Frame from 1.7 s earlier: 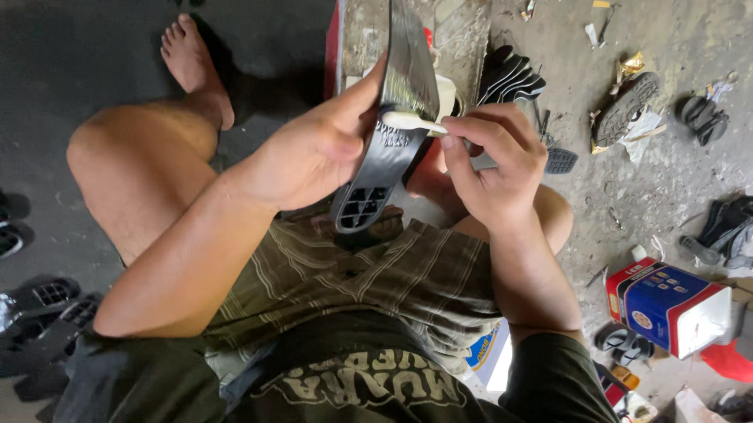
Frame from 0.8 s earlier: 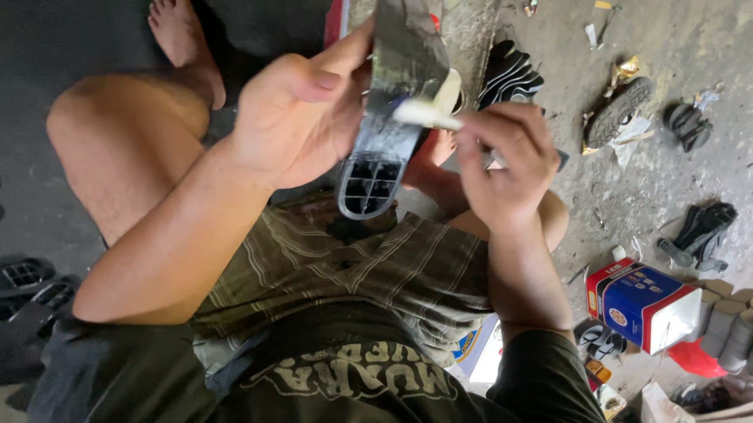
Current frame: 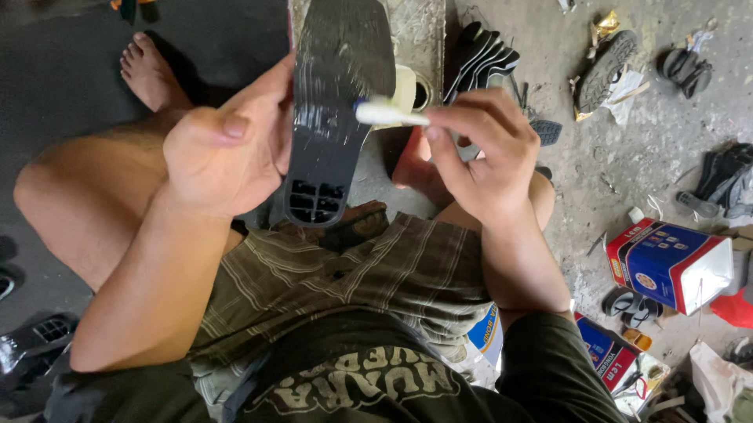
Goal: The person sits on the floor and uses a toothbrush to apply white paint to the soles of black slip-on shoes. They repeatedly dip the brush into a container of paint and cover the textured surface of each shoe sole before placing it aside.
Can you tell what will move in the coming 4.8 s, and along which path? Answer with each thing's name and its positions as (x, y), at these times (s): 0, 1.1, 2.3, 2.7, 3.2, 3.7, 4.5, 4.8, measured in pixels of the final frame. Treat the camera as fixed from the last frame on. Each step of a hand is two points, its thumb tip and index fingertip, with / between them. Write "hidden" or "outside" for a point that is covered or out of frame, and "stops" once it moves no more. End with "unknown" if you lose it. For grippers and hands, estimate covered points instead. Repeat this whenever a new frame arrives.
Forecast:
white and blue toothbrush: (408, 118) (549, 161) (647, 172) (590, 249) hidden hidden hidden (409, 204)
black shoe sole with grid heel: (334, 106) (427, 61) (541, 86) (461, 71) (247, 77) (251, 53) (284, 88) (318, 128)
left hand: (241, 133)/(333, 61) (393, 178)/(431, 78) (474, 184)/(532, 111) (421, 156)/(460, 86) (197, 102)/(212, 39) (203, 28)/outside (285, 161)/(292, 95) (296, 197)/(311, 144)
right hand: (429, 123)/(431, 115) (464, 193)/(455, 143) (566, 155)/(619, 57) (536, 155)/(548, 129) (408, 126)/(407, 96) (374, 57)/(384, 46) (447, 164)/(451, 151) (419, 198)/(420, 193)

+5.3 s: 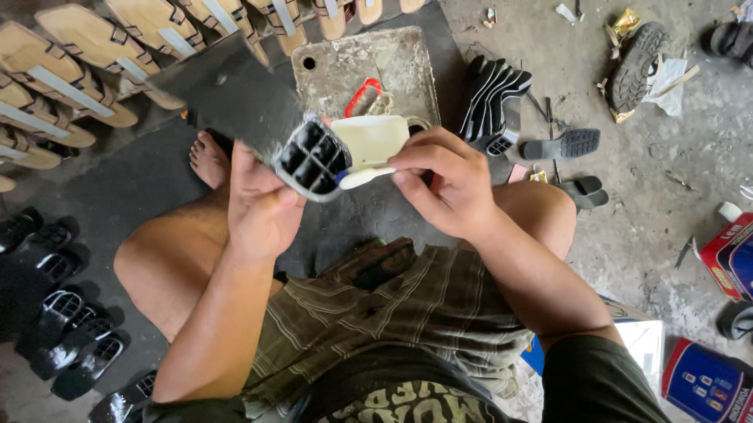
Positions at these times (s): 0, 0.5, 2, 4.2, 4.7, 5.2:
white and blue toothbrush: (386, 172) (379, 174) (441, 43) (545, 208) (573, 238) (672, 346)
black shoe sole with grid heel: (253, 115) (240, 204) (80, 285) hidden hidden hidden
black shoe sole with grid heel: (561, 146) (561, 146) hidden hidden (539, 204) (500, 245)
left hand: (291, 196)/(269, 120) (325, 190)/(267, 135) (43, 308)/(43, 289) (234, 230)/(225, 205) (252, 234)/(236, 199) outside/(389, 287)
right hand: (398, 170)/(397, 158) (388, 176)/(388, 170) (431, 58)/(441, 47) (530, 194)/(541, 203) (575, 169)/(576, 186) outside/(592, 380)

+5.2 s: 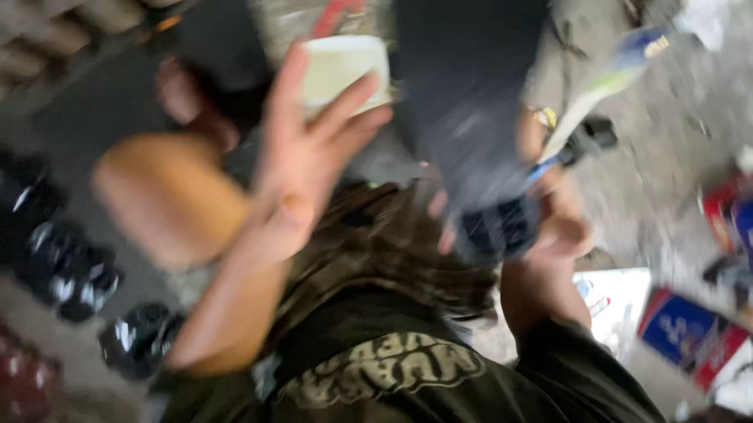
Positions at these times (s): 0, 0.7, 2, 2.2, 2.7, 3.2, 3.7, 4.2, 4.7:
white and blue toothbrush: (585, 106) (354, 54) (347, 136) (373, 103) (368, 110) (391, 131) (364, 213) (345, 223) (308, 146)
black shoe sole with grid heel: (473, 123) (235, 163) (297, 198) (290, 195) (286, 196) (282, 194) (256, 172) (259, 145) (238, 182)
left hand: (296, 194)/(297, 63) (174, 118)/(248, 93) (206, 158)/(331, 138) (189, 151)/(330, 141) (168, 154)/(334, 150) (152, 153)/(325, 152) (114, 138)/(293, 119) (102, 159)/(263, 111) (81, 141)/(244, 76)
right hand: (573, 235)/(503, 159) (380, 68)/(367, 55) (369, 146)/(364, 146) (394, 125)/(386, 103) (397, 135)/(385, 113) (423, 143)/(409, 122) (362, 224)/(361, 199) (320, 256)/(324, 222) (342, 154)/(328, 140)

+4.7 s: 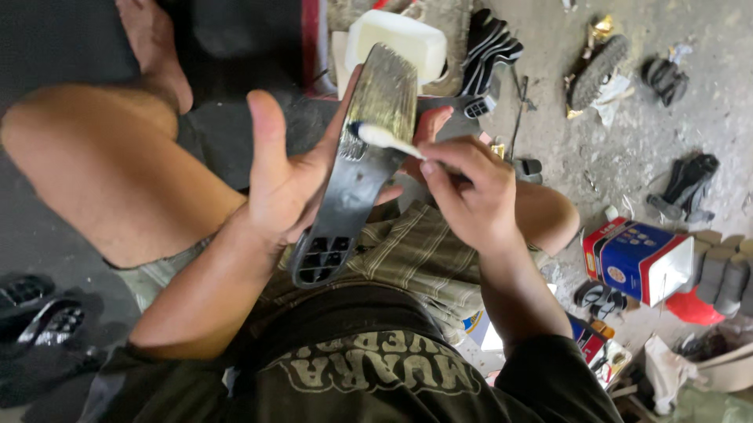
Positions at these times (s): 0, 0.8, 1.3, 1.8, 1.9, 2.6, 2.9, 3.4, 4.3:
white and blue toothbrush: (402, 146) (369, 187) (401, 147) (423, 139) (399, 186) (472, 150) (417, 228) (449, 205) (485, 192)
black shoe sole with grid heel: (359, 165) (342, 153) (350, 159) (349, 155) (340, 152) (360, 163) (353, 165) (364, 114) (399, 109)
left hand: (239, 91)/(379, 73) (222, 90)/(355, 62) (227, 98)/(376, 86) (202, 96)/(373, 91) (197, 95)/(359, 87) (230, 153)/(366, 124) (214, 129)/(356, 121) (279, 76)/(342, 36) (392, 216)/(359, 63)
right hand: (428, 159)/(429, 146) (397, 190)/(393, 181) (424, 174)/(420, 162) (441, 160)/(444, 148) (424, 188)/(426, 181) (482, 178)/(486, 169) (447, 221)/(448, 212) (389, 235)/(378, 211) (409, 208)/(407, 182)

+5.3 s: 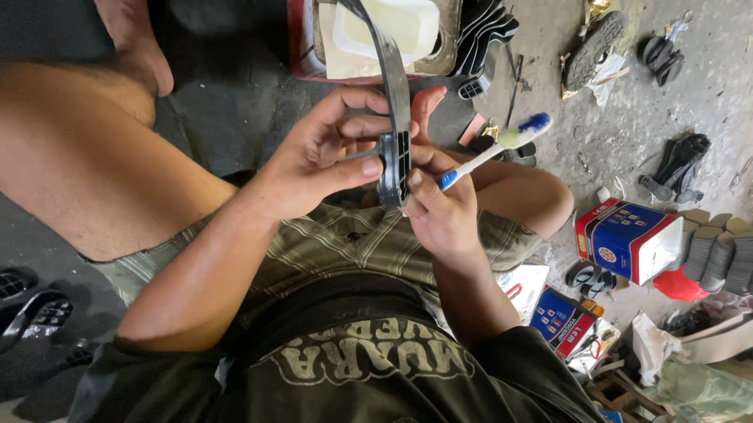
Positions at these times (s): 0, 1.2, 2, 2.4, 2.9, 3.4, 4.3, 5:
white and blue toothbrush: (492, 152) (409, 32) (415, 110) (408, 152) (419, 169) (397, 193) (381, 177) hidden
black shoe sole with grid heel: (394, 100) (273, 22) (342, 36) (273, 19) (182, 155) (200, 238) (192, 232) outside
left hand: (375, 165)/(387, 107) (232, 60)/outside (315, 131)/(332, 50) (304, 139)/(276, 40) (334, 131)/(315, 70) (346, 183)/(302, 110) (364, 193)/(329, 105) outside
right hand: (420, 175)/(403, 154) (432, 49)/(427, 33) (430, 136)/(435, 123) (424, 159)/(435, 152) (425, 167)/(434, 158) (417, 190)/(426, 180) (416, 169)/(426, 161) (309, 141)/(325, 132)

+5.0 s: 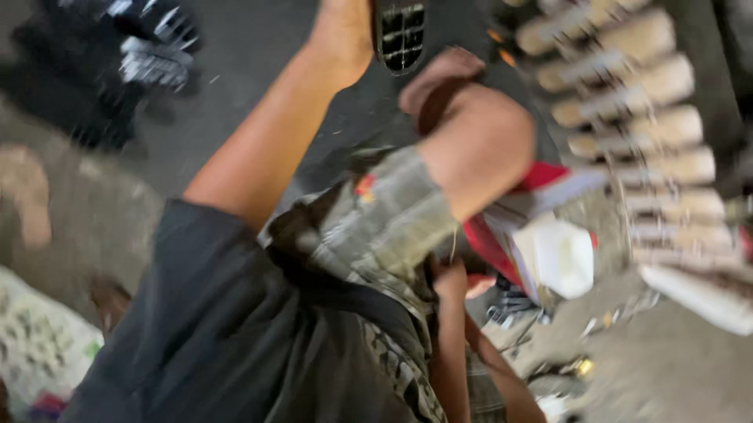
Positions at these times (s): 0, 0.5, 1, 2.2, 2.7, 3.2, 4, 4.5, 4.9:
white and blue toothbrush: hidden hidden hidden outside (459, 414) (448, 388) outside (602, 377) (721, 290)
black shoe sole with grid heel: (400, 29) (178, 62) hidden hidden hidden hidden hidden hidden hidden
stack of black shoe soles: hidden hidden hidden hidden (460, 380) (454, 377) (500, 402) (574, 325) (659, 237)
left hand: outside outside/(131, 15) unknown
right hand: (431, 246)/(440, 253) (425, 236)/(418, 230) (419, 233)/(422, 232) outside (463, 382)/(453, 395) (453, 356)/(444, 381) (487, 411)/outside unknown

